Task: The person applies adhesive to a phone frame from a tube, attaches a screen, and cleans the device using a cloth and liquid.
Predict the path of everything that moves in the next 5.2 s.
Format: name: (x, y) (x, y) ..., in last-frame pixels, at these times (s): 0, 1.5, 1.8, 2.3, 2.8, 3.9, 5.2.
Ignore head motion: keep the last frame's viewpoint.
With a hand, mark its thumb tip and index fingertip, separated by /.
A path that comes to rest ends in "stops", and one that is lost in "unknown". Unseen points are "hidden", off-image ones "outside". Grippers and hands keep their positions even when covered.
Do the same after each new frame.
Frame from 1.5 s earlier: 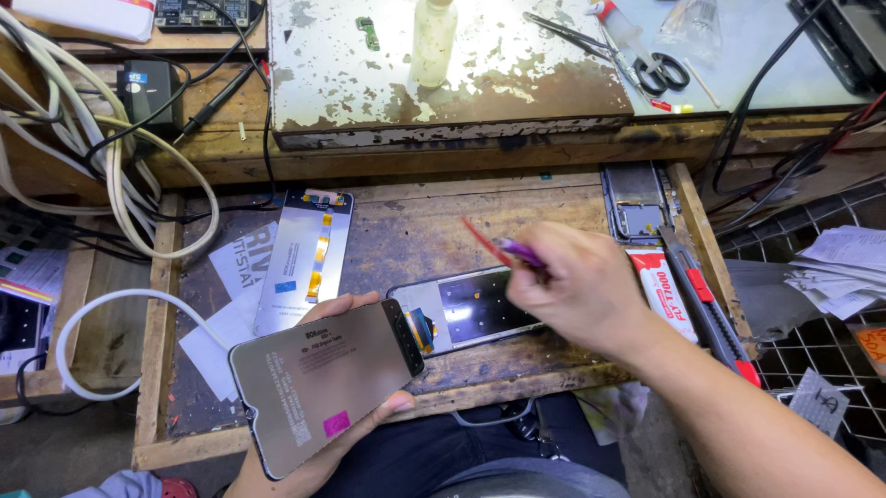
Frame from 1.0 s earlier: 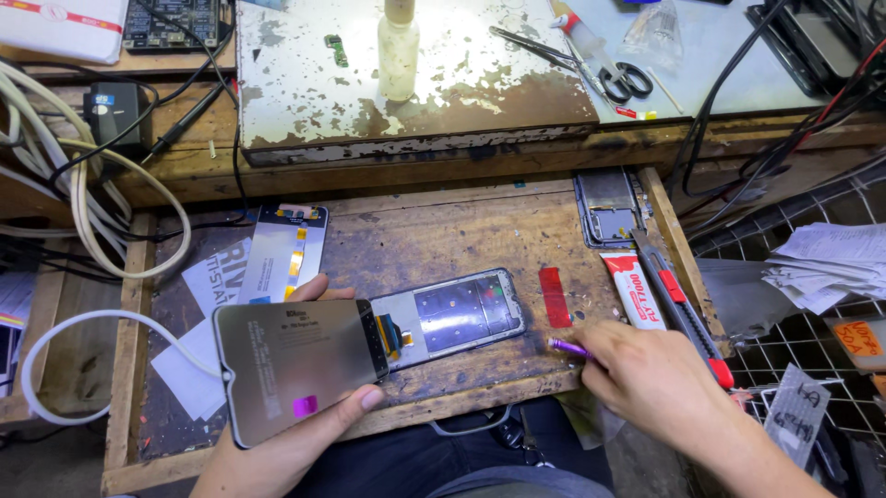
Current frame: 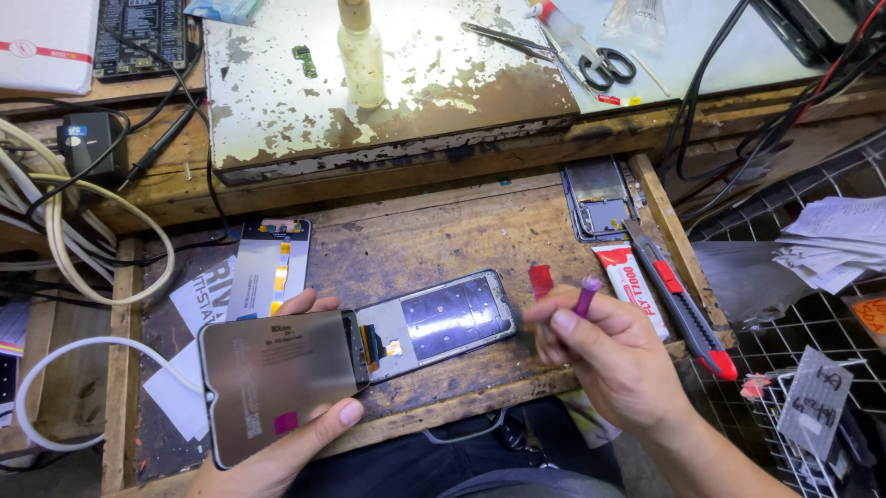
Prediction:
phone screen panel with magenta sticker: (282, 382) (297, 383) (295, 398) (293, 376) (310, 384) (313, 389) (360, 376)
purple screwdriver: (583, 303) (540, 361) stops
red and black utility knife: (680, 300) (574, 257) (426, 267) (426, 258) (425, 254) (405, 246) (462, 211)
left hand: (357, 403)/(311, 300) (353, 414)/(329, 307) (348, 425)/(324, 319) (349, 415)/(328, 304) (363, 410)/(335, 303) (375, 402)/(344, 304) (386, 423)/(363, 303)
right hand: (564, 318)/(534, 319) (572, 284)/(541, 235) (415, 299)/(384, 292) (416, 292)/(383, 284) (413, 292)/(379, 283) (374, 313)/(363, 293) (421, 272)/(415, 246)

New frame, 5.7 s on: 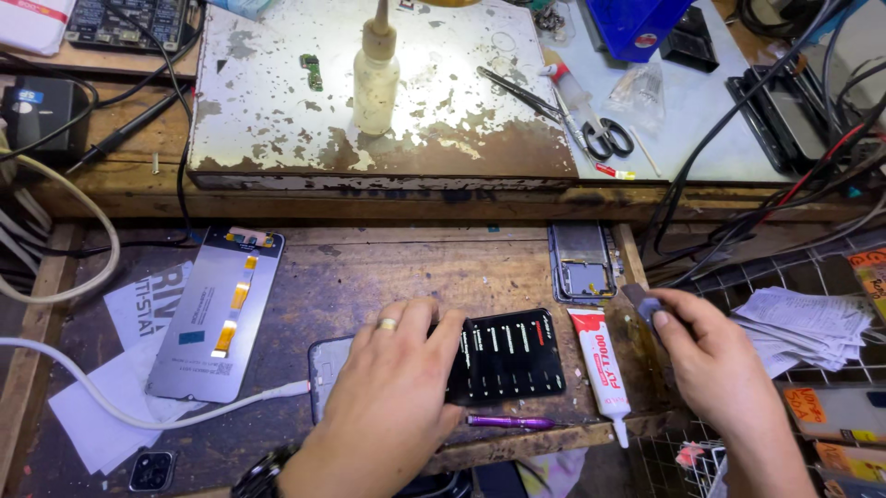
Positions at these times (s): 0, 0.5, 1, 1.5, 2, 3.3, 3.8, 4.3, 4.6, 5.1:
phone screen panel with magenta sticker: (491, 357) (469, 352) (461, 349) (455, 345) stops
red and black utility knife: (664, 325) (633, 335) (636, 403) (642, 411) (643, 414) hidden (644, 403) stops
white and red adhesive tube: (599, 362) (599, 362) (599, 362) (599, 362) (599, 362) (599, 362) (599, 362) (599, 362) (593, 344) (645, 339)
small white tube cap: (622, 433) (622, 433) (622, 433) (622, 433) (622, 433) (622, 433) (622, 433) (622, 433) (616, 416) (663, 425)
left hand: (458, 407)/(458, 320) (443, 400)/(443, 326) (453, 401)/(439, 330) (386, 386)/(375, 328) (304, 349)/(302, 343) (359, 324)/(343, 267) (337, 330)/(333, 287) (336, 420)/(326, 318) (344, 411)/(328, 312) (142, 418)/(158, 379)
right hand: (655, 313)/(651, 293) (634, 331)/(644, 309) (633, 322)/(635, 306) (633, 321)/(638, 307) (632, 334)/(638, 319) (750, 68)/(743, 37) unknown

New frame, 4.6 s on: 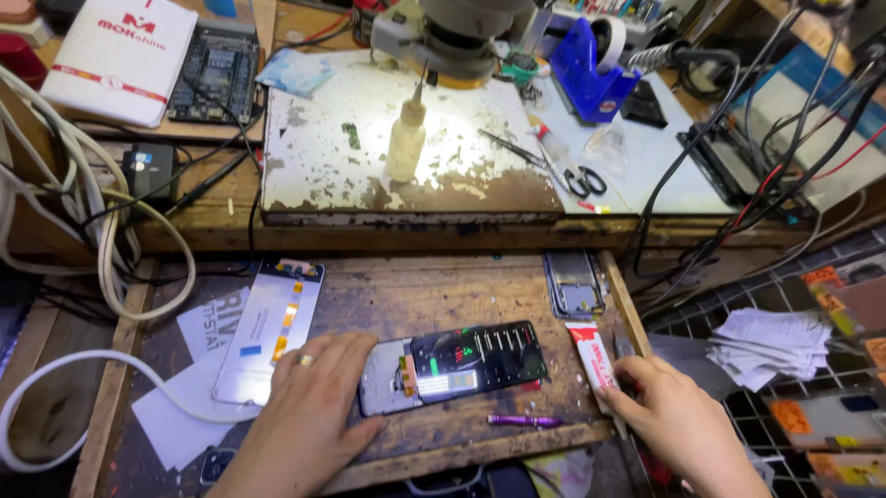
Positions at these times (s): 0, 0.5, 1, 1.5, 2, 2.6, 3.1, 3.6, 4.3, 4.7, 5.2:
white and red adhesive tube: (595, 364) (639, 358) (511, 394) (543, 397) (436, 384) (420, 367) (417, 367) (415, 370) (418, 381) (422, 391) (426, 404)
small white tube cap: (620, 426) (661, 432) (428, 437) (348, 469) hidden hidden hidden hidden hidden hidden hidden
left hand: (383, 423)/(372, 334) (223, 421)/(236, 389) (443, 473)/(429, 454) (340, 466)/(337, 471) (331, 448)/(316, 406) (359, 428)/(345, 362) (357, 422)/(338, 360) stops
right hand: (601, 383)/(620, 365) (654, 384)/(639, 349) (498, 424)/(480, 375) (526, 417)/(509, 379) (415, 396)/(421, 371) (404, 375)/(412, 358) (400, 372)/(408, 359) (399, 377)/(407, 361) (402, 391)/(407, 376) (404, 399)/(414, 383) (408, 421)/(411, 399)

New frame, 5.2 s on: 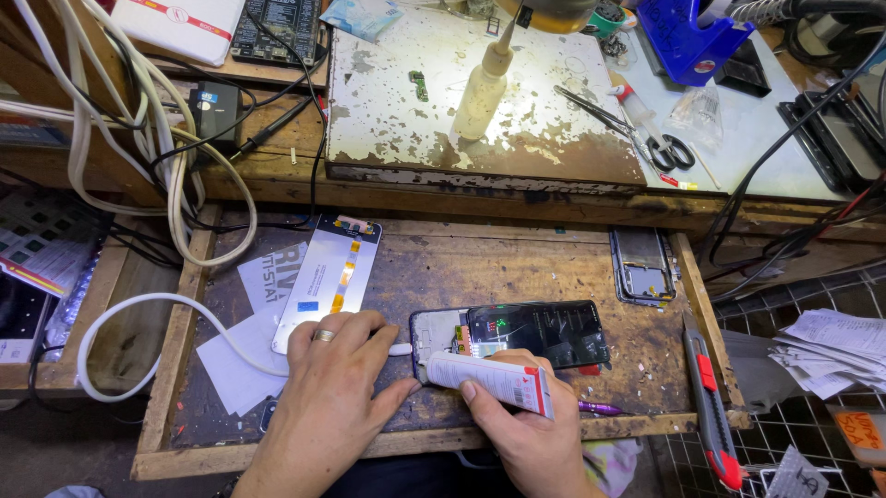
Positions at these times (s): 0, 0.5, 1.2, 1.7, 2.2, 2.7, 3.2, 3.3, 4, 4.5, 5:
phone screen panel with magenta sticker: (537, 335) (537, 335) (537, 335) (537, 335) (537, 335) (537, 335) (537, 335) (537, 335) (581, 320) (421, 329) (400, 333)
white and red adhesive tube: (489, 378) (494, 380) (494, 384) (492, 384) (493, 388) (500, 386) (683, 373) (704, 375) (729, 393) (539, 324) (495, 325)
left hand: (414, 384)/(394, 326) (414, 384)/(395, 329) (410, 387)/(389, 335) (409, 388)/(389, 337) (407, 388)/(388, 337) (409, 389)/(388, 336) (440, 375)/(432, 321) (497, 382)/(489, 318) (589, 372)/(586, 277) (445, 392)/(433, 264) (422, 396)/(403, 267)
right hand: (468, 393)/(471, 370) (473, 391)/(477, 370) (473, 396)/(477, 372) (472, 396)/(477, 373) (474, 399)/(477, 376) (478, 398)/(479, 379) (691, 386)/(678, 350) (719, 384)/(702, 350) (734, 401)/(716, 366) (526, 329)/(522, 313) (482, 331)/(480, 318)

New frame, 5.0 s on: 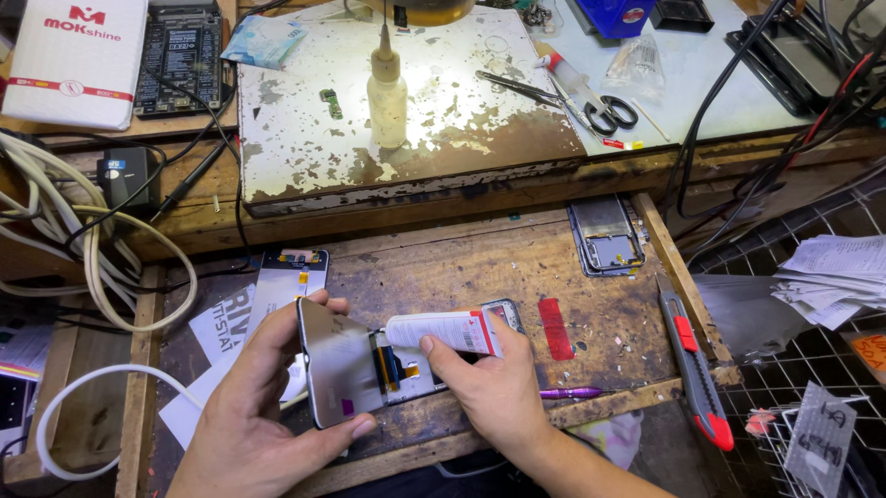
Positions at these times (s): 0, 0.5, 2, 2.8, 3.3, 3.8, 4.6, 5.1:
phone screen panel with magenta sticker: (339, 364) (335, 367) (330, 370) (328, 371) (324, 373) stops
white and red adhesive tube: (440, 332) (434, 333) (455, 328) (478, 321) (496, 318) (511, 314) (541, 311) (558, 308)
left hand: (366, 425)/(319, 300) (362, 428)/(313, 301) (354, 428)/(306, 306) stops
right hand: (426, 342)/(425, 329) (419, 344)/(418, 333) (440, 336)/(441, 324) (465, 329)/(463, 316) (482, 325)/(479, 311) (498, 322)/(497, 307) (526, 314)/(522, 300) (544, 312)/(540, 298)

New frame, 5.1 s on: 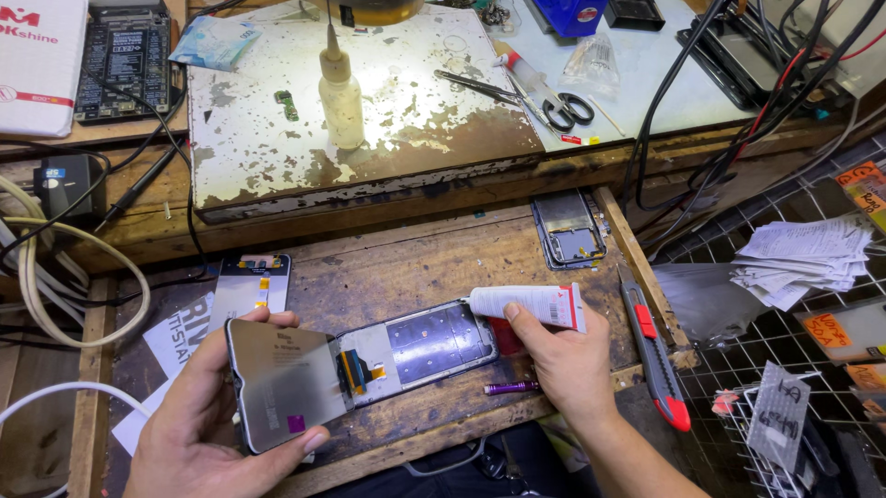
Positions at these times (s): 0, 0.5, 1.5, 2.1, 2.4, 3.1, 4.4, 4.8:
white and red adhesive tube: (525, 304) (535, 303) (538, 300) (533, 299) (535, 296) (543, 311) (559, 340) (564, 344)
right hand: (510, 309)/(507, 295) (520, 306)/(518, 295) (525, 306)/(518, 297) (517, 306)/(509, 294) (522, 303)/(515, 294) (527, 313)/(521, 304) (544, 346)/(540, 333) (548, 349)/(545, 335)

